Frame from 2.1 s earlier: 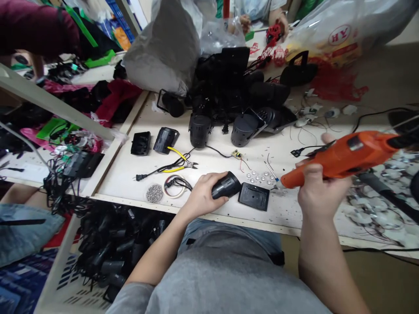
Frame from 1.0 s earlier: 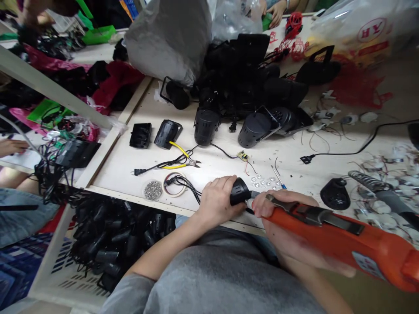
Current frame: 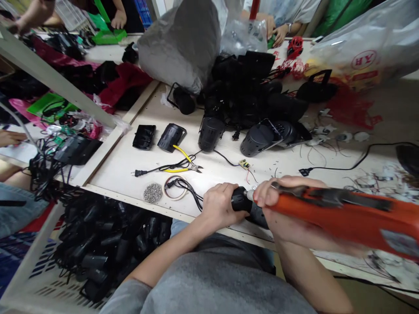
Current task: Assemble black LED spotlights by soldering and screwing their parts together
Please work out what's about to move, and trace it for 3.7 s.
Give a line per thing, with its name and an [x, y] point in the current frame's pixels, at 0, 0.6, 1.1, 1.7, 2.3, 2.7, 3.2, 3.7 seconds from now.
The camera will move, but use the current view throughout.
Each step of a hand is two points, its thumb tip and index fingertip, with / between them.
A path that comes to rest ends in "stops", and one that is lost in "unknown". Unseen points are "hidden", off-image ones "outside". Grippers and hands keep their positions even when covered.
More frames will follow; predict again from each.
orange electric screwdriver: [347, 214] [283, 177] [272, 169] [285, 181] [292, 199] [287, 200] [283, 201] [279, 202]
black spotlight housing with power cord: [238, 200] [239, 201] [240, 203] [241, 203] [242, 214] [242, 210] [239, 208] [243, 213]
left hand: [245, 212]/[238, 187] [244, 210]/[236, 192] [245, 217]/[237, 194] [246, 213]/[239, 193] [248, 230]/[240, 197] [246, 221]/[240, 196] [245, 216]/[238, 195] [249, 230]/[244, 198]
right hand: [378, 238]/[287, 185] [306, 190]/[247, 170] [304, 182]/[248, 168] [307, 198]/[249, 172] [267, 196]/[255, 177] unknown

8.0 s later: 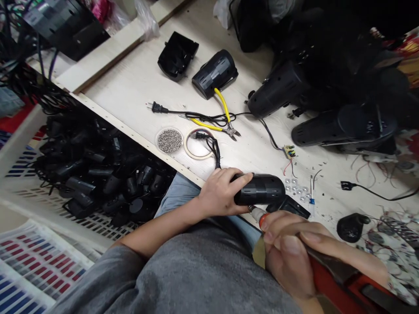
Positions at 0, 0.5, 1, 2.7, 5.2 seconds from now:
left hand: [251, 204]/[252, 174] [253, 212]/[250, 174] [250, 203]/[252, 174] [252, 205]/[259, 177] [259, 211]/[262, 177]

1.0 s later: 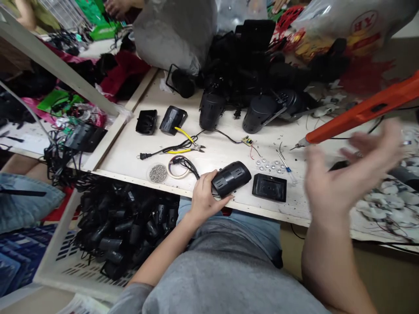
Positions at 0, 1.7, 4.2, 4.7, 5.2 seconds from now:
orange electric screwdriver: [370, 109] [333, 159] hidden hidden hidden
right hand: [291, 152]/[368, 118] [328, 157]/[316, 139] unknown

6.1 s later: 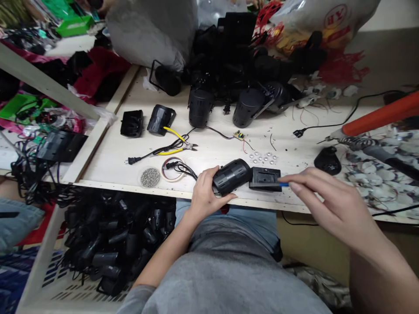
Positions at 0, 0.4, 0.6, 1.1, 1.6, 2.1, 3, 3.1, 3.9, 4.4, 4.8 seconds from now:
small blue-handled screwdriver: [280, 184] [245, 194] [236, 196] [239, 199] [239, 199] hidden hidden hidden hidden hidden hidden
left hand: [236, 195]/[219, 167] [236, 193]/[221, 168] [233, 191]/[222, 168] [234, 190]/[224, 170] [234, 190]/[223, 170] [233, 189]/[222, 170] [231, 189]/[221, 170] [229, 189]/[221, 170] [235, 188]/[222, 171] [229, 186]/[214, 168] [229, 186]/[215, 168]
right hand: [292, 183]/[281, 180] [255, 198]/[247, 199] [251, 202]/[247, 210] [247, 201]/[241, 204] [246, 202]/[239, 203] [241, 207]/[238, 208] [239, 210]/[238, 215] [238, 209]/[237, 214] [240, 206]/[234, 205] [240, 195]/[234, 195] [237, 199]/[233, 202]

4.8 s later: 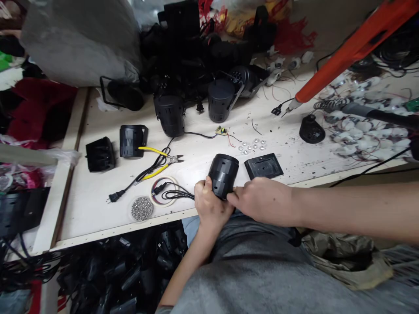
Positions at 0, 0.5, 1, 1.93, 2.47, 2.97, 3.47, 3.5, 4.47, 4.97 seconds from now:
black spotlight housing with power cord: [222, 177] [221, 177] [219, 177] [218, 177] [211, 173] [210, 167] [209, 172] [209, 173] [204, 173] [200, 172]
small blue-handled screwdriver: hidden hidden hidden hidden hidden hidden [237, 187] [236, 187] [233, 187] [223, 185]
left hand: [229, 189]/[209, 176] [230, 188]/[217, 173] [229, 186]/[215, 174] [227, 186]/[214, 174] [208, 180]/[208, 173] [216, 183]/[219, 173] [227, 182]/[228, 184] [227, 182]/[228, 184] [224, 183]/[224, 184] [217, 182]/[218, 186]
right hand: [243, 201]/[240, 204] [243, 194]/[240, 198] [245, 197]/[237, 199] [243, 197]/[237, 200] [223, 211]/[217, 208] [204, 200]/[203, 192] [243, 193]/[243, 200] [244, 192]/[244, 200] [256, 190]/[258, 199] [234, 191]/[236, 193]

